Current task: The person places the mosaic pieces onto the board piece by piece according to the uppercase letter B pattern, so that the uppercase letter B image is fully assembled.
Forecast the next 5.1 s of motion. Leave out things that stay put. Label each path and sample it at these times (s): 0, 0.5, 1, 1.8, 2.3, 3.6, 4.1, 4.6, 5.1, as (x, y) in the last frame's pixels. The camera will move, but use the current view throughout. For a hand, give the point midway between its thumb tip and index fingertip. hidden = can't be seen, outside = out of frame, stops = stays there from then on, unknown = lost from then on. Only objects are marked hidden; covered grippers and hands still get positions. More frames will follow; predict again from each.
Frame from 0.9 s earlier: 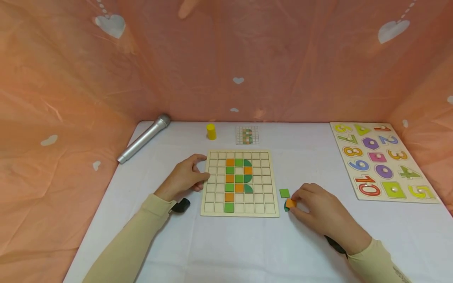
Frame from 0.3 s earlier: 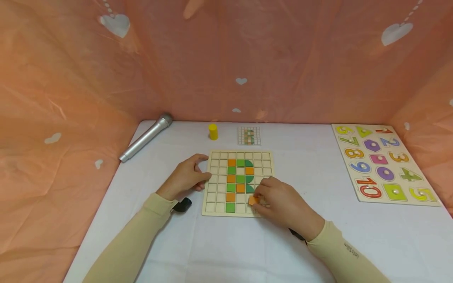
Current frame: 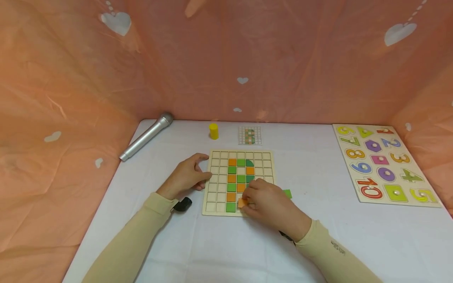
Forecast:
light green square tile: (287, 193) (287, 193) (287, 193) (287, 193) (286, 194) (285, 194) (286, 193) (264, 191) (250, 198)
right hand: (242, 207) (240, 207) (241, 207) (249, 202) (284, 198) (285, 195) (285, 195) (265, 195) (251, 200)

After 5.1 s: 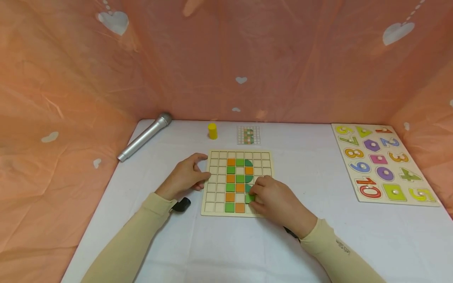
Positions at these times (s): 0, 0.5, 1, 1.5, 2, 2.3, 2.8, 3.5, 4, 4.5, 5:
dark green quarter-circle tile: hidden hidden hidden hidden (288, 206) (289, 207) (288, 206) (287, 205) (284, 203) (260, 204) (251, 207)
right hand: (250, 200) (249, 200) (250, 199) (260, 196) (288, 206) (292, 210) (286, 211) (285, 208) (280, 206) (256, 207) (248, 210)

